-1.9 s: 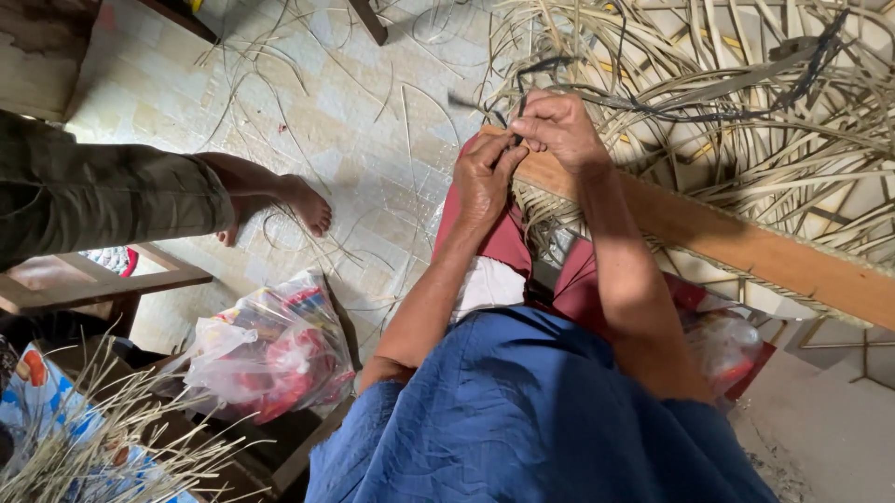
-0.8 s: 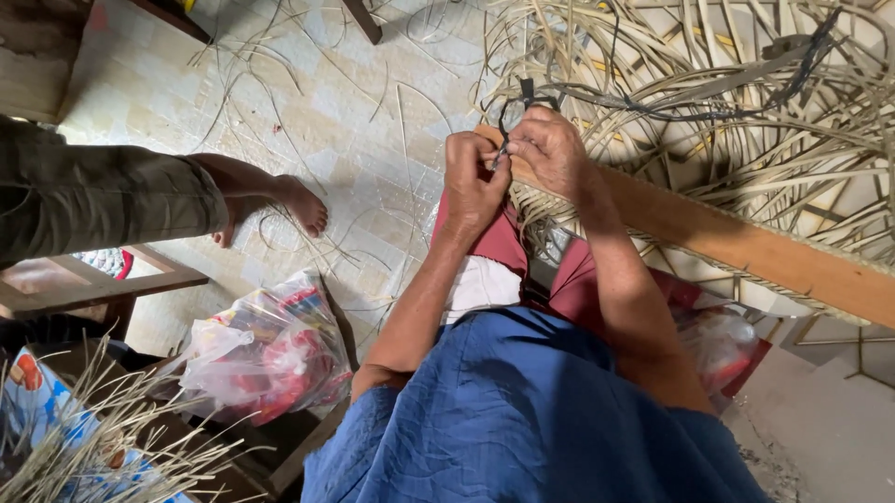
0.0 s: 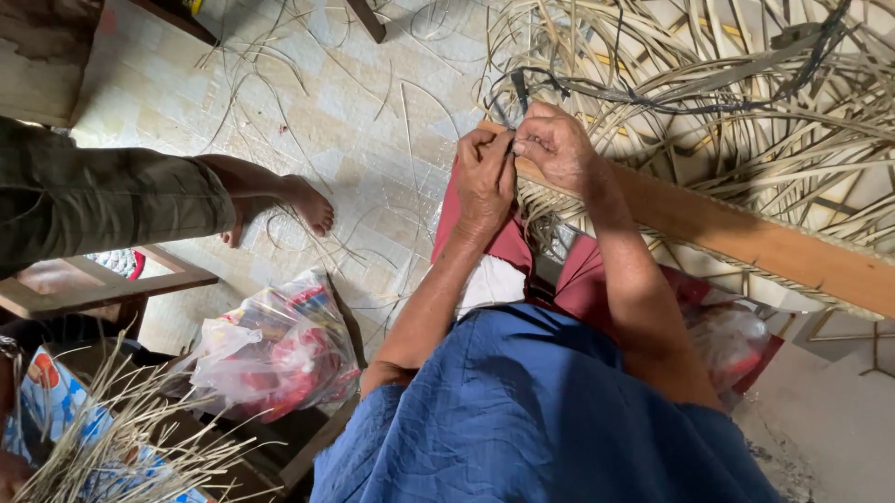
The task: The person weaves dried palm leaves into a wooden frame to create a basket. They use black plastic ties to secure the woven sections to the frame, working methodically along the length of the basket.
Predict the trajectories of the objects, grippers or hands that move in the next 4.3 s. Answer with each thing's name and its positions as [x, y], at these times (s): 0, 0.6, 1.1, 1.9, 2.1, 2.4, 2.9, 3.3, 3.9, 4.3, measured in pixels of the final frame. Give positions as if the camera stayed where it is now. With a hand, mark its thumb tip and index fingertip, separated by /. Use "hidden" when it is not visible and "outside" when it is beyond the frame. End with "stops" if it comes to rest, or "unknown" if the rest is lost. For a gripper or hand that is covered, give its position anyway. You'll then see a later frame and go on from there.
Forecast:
wooden slat frame with woven palm leaves: [706, 228] [709, 228] [706, 223] [733, 228] [729, 226] [735, 230] [724, 225] [718, 219] [716, 229] [721, 241]
left hand: [509, 149]/[511, 133] [530, 159]/[509, 161] [500, 164]/[495, 167] [559, 176]/[563, 150] [565, 182]/[571, 151] [593, 195]/[597, 156] [728, 262]/[750, 204] [741, 252]/[755, 199] [722, 260]/[746, 210] [710, 274]/[740, 218]
right hand: [510, 144]/[519, 147] [512, 141]/[518, 142] [510, 144]/[516, 144] [569, 102]/[580, 76] [618, 132]/[617, 110] [874, 232]/outside outside outside outside [860, 348]/outside

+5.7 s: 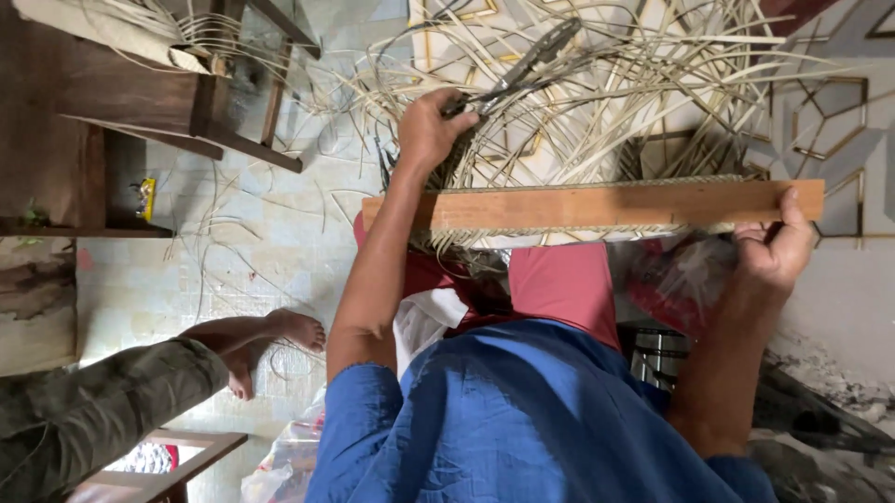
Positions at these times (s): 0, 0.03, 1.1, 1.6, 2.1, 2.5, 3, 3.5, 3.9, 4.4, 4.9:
wooden slat frame with woven palm leaves: [594, 207] [593, 206] [576, 201] [588, 198] [590, 200] [578, 198] [575, 210] [609, 230] [584, 227] [584, 223] [576, 214]
black plastic tie: [515, 73] [514, 73] [623, 164] [627, 168] [636, 160] [642, 162] [646, 176] [670, 153] [736, 58] [757, 151] [736, 172]
thin twisted black plastic tie: [538, 84] [547, 80] [484, 174] [589, 69] stops
left hand: [476, 117]/[465, 100] [483, 120]/[469, 103] [625, 199]/[606, 204] [628, 200]/[622, 199] [625, 184]/[632, 194] [626, 192]/[624, 202] [622, 206]/[628, 210] [705, 187]/[686, 199] [748, 92]/[721, 127] [743, 157]/[760, 173] [736, 189]/[747, 161]
right hand: [794, 187]/[789, 192] [794, 187]/[789, 192] [789, 176]/[777, 185] [628, 213]/[629, 210] [742, 344]/[732, 341] [803, 193]/[765, 190] [788, 189]/[786, 191] [808, 219]/[839, 198] [778, 205]/[795, 178] [773, 202]/[793, 174] [787, 177]/[775, 186]

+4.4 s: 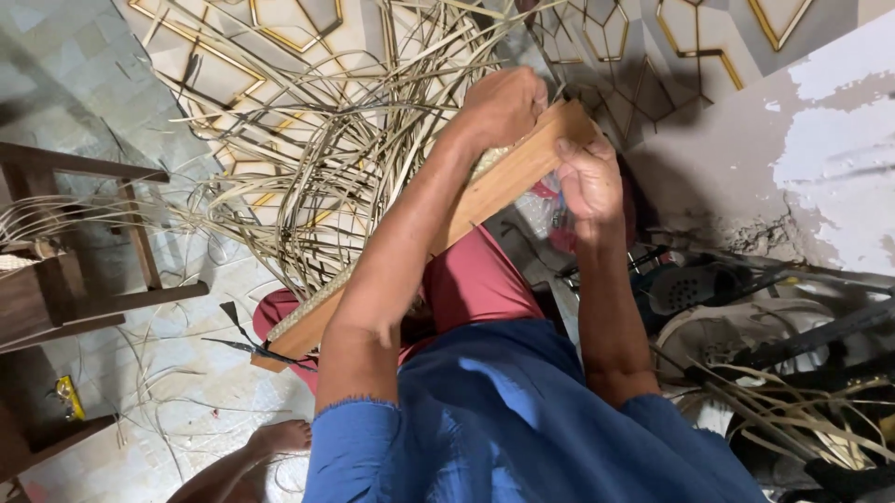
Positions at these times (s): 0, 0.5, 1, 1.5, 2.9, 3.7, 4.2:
wooden slat frame with woven palm leaves: [427, 235] [415, 230] [405, 237] [400, 241] [409, 231] [410, 226] [412, 233]
black plastic tie: [543, 95] [539, 118] [543, 148] [551, 145] [523, 125] stops
left hand: [515, 115]/[531, 124] [533, 140]/[521, 117] [531, 138]/[514, 118] [535, 141]/[506, 124] [514, 97]/[490, 118] [525, 108]/[503, 113] [525, 99]/[499, 115]
right hand: [557, 142]/[563, 108] [551, 118]/[554, 126] [549, 156]/[543, 164] [584, 142]/[573, 156] [646, 110]/[635, 111] [506, 88]/[496, 94] [524, 99]/[526, 104]

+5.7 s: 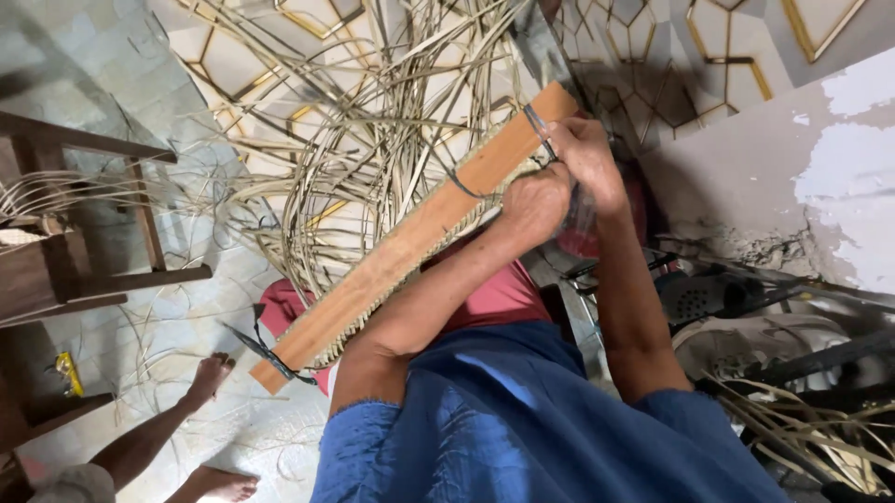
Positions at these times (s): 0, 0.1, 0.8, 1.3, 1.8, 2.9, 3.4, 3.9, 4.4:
wooden slat frame with woven palm leaves: [417, 235] [416, 234] [421, 234] [424, 230] [423, 229] [428, 221] stops
black plastic tie: [540, 133] [539, 125] [551, 132] [552, 134] [545, 127] [557, 128] stops
left hand: [559, 184]/[557, 182] [564, 189]/[564, 187] [567, 143]/[555, 143] [553, 118]/[528, 114] [547, 115]/[525, 121] [551, 113]/[541, 113] stops
right hand: [548, 125]/[557, 148] [543, 133]/[557, 150] [544, 138]/[557, 159] [559, 148]/[567, 160] [581, 93]/[562, 78] [599, 37]/[598, 38] [583, 154]/[582, 132] [581, 146]/[576, 143] [580, 147]/[578, 144]

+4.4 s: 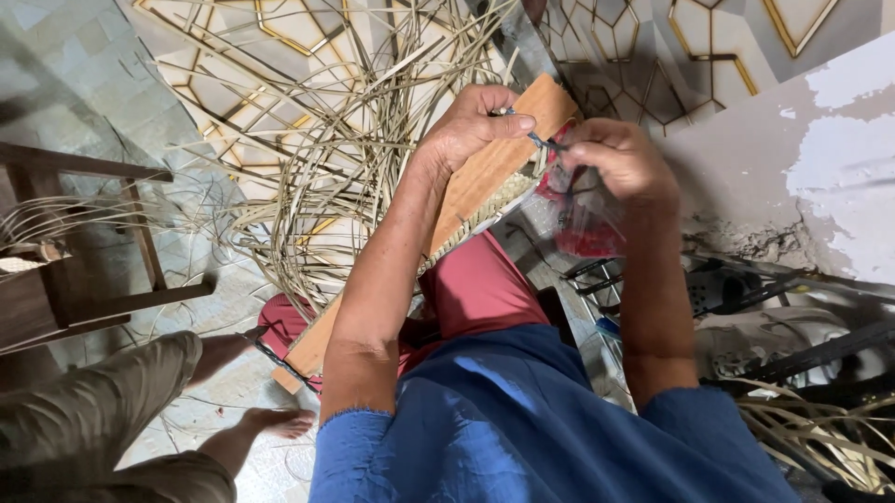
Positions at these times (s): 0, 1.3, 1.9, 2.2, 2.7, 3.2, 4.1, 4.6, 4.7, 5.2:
wooden slat frame with woven palm leaves: [424, 235] [414, 252] [410, 249] stops
black plastic tie: [543, 142] [537, 134] [545, 147] [545, 148] [540, 133] [528, 135] [524, 125] [527, 125] [527, 125] [521, 119]
left hand: [535, 125]/[529, 124] [538, 130]/[530, 115] [513, 131]/[525, 128] [534, 161]/[535, 147] [541, 141]/[532, 138] [531, 123]/[529, 131] [522, 111]/[515, 127] [517, 110]/[510, 124] [517, 111]/[510, 122] [519, 111]/[516, 115]
right hand: [568, 156]/[565, 153] [544, 152]/[556, 167] [549, 158]/[569, 176] [546, 159]/[556, 171] [564, 150]/[565, 164] [548, 149]/[545, 161] [539, 132]/[537, 119] [541, 135]/[535, 117] [547, 135]/[543, 135] [535, 126]/[542, 125]

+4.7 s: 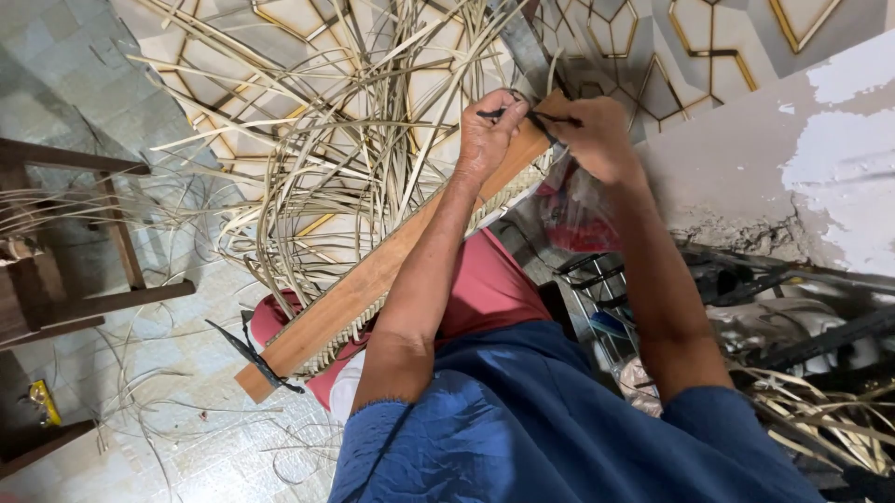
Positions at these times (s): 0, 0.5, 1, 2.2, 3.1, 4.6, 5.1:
black plastic tie: [534, 119] [529, 112] [533, 117] [538, 128] [541, 128] [542, 129] [562, 138]
left hand: [525, 103]/[517, 115] [527, 104]/[525, 108] [525, 105]/[525, 105] [511, 124]/[509, 98] [511, 126]/[510, 105] [545, 111]/[551, 117] [571, 135]/[562, 135]
right hand: [555, 128]/[550, 129] [542, 120]/[549, 119] [545, 130]/[556, 129] [616, 195]/[623, 194] [552, 143]/[562, 153] [552, 141]/[557, 160] [576, 152]/[568, 154]

